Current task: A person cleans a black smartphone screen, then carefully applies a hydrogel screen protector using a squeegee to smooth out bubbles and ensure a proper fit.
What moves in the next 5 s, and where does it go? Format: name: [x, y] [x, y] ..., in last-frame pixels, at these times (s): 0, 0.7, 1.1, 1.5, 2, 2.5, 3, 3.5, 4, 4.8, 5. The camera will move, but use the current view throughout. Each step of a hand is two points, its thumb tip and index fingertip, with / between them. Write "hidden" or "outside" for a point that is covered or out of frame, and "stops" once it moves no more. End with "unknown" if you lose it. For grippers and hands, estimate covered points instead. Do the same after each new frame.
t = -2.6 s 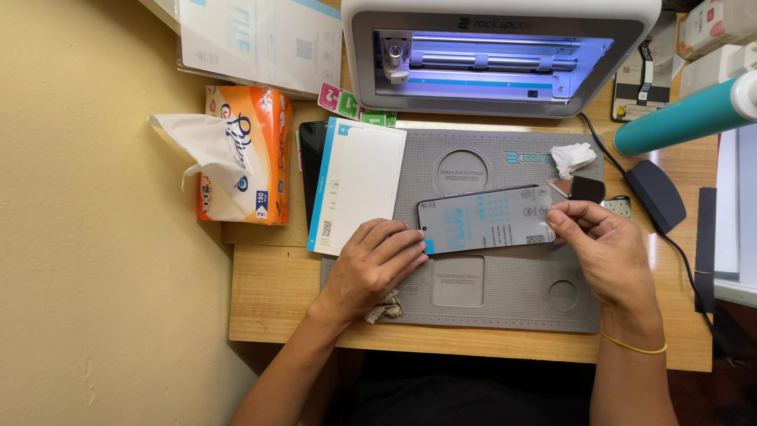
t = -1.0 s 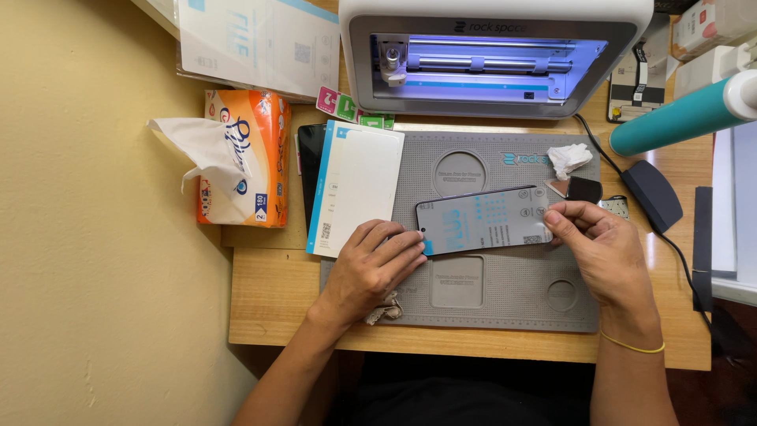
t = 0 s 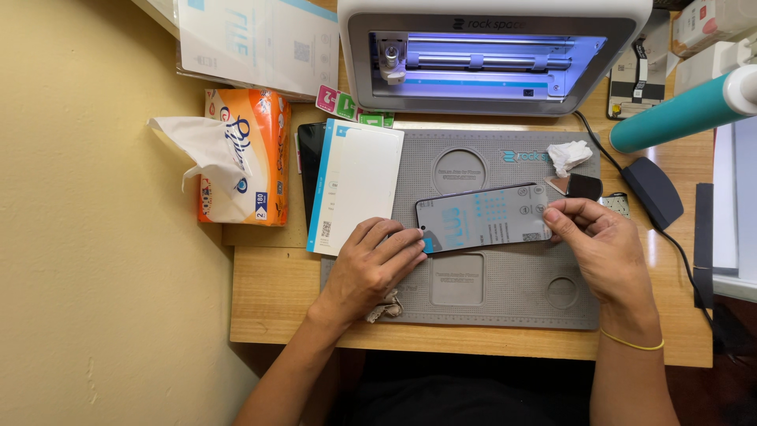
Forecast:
black smartphone: [479, 218] [479, 218] [479, 218] [479, 218] [479, 218] [479, 218] [479, 218] [479, 218] [480, 217] [467, 184] [459, 186]
screen protector film with blue tab: [485, 218] [483, 219] [485, 218] [484, 218] [484, 218] [484, 218] [485, 218] [484, 218] [483, 216] [467, 184] [459, 186]
left hand: [426, 252]/[422, 242] [425, 253]/[410, 250] [425, 253]/[420, 242] [429, 255]/[419, 244] [426, 248]/[418, 243] [427, 252]/[420, 244] [428, 247]/[418, 247] [435, 252]/[422, 243] [446, 255]/[449, 186] [455, 237]/[408, 168] [454, 235]/[405, 168]
right hand: [547, 212]/[547, 209] [546, 212]/[544, 209] [546, 213]/[544, 209] [546, 214]/[543, 211] [546, 215]/[543, 211] [546, 214]/[544, 210] [545, 214]/[543, 210] [544, 211]/[548, 205] [546, 208]/[548, 200] [558, 173]/[540, 141] [538, 182]/[527, 145]

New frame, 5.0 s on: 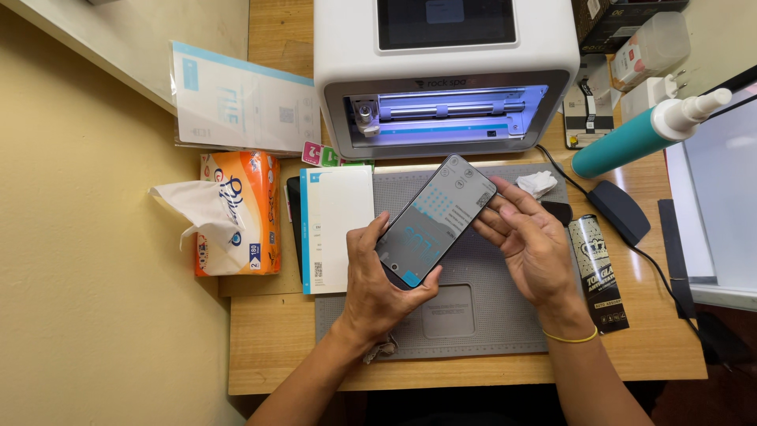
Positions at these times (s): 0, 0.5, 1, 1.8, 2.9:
black smartphone: [435, 221] [440, 225] [451, 231] [458, 234] [462, 245]
screen protector film with blue tab: [435, 221] [440, 225] [451, 231] [458, 234] [462, 245]
left hand: [435, 268]/[383, 210] [440, 271]/[391, 216] [444, 276]/[400, 220] [446, 280]/[405, 219] [443, 288]/[413, 224]
right hand: [507, 212]/[494, 179] [472, 225]/[489, 178] [461, 232]/[495, 179] [461, 224]/[505, 193] [517, 198]/[503, 214]

